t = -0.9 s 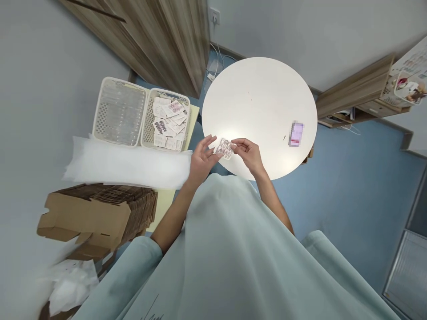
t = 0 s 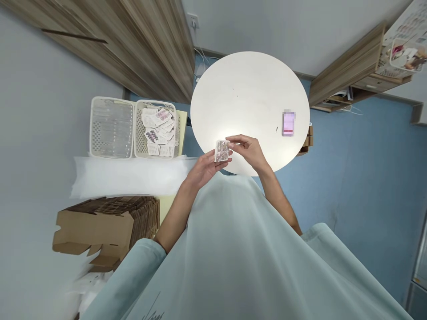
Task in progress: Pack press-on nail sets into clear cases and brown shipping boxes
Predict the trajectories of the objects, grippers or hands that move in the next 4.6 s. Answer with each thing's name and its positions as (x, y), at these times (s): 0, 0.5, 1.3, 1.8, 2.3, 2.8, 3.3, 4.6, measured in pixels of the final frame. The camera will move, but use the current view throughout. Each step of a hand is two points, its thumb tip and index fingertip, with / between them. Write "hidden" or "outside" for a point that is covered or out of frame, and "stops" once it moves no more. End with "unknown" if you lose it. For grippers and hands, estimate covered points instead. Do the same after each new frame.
white card of press-on nails: (222, 150) (216, 148) (210, 157) (211, 152) (215, 153) (212, 155) (213, 154) (217, 152)
left hand: (218, 155)/(226, 149) (215, 156)/(208, 146) (202, 164)/(217, 157) (216, 160)/(206, 146) (209, 157)/(206, 151) (201, 147)/(211, 156) (209, 158)/(207, 144) (214, 155)/(210, 148)
right hand: (226, 144)/(226, 141) (219, 143)/(224, 146) (212, 146)/(217, 149) (209, 149)/(216, 152) (219, 145)/(223, 149) (215, 152)/(219, 154) (219, 158)/(221, 155) (222, 145)/(223, 143)

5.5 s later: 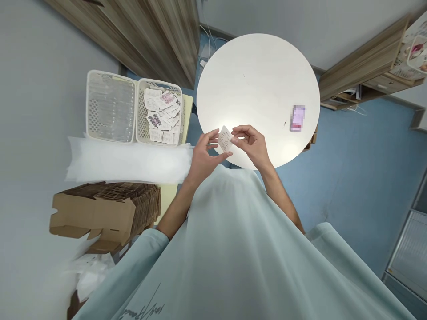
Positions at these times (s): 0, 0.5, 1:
left hand: (234, 152)/(221, 132) (224, 150)/(226, 135) (218, 143)/(214, 139)
right hand: (230, 138)/(230, 131) (231, 139)/(229, 130) (223, 140)/(227, 139)

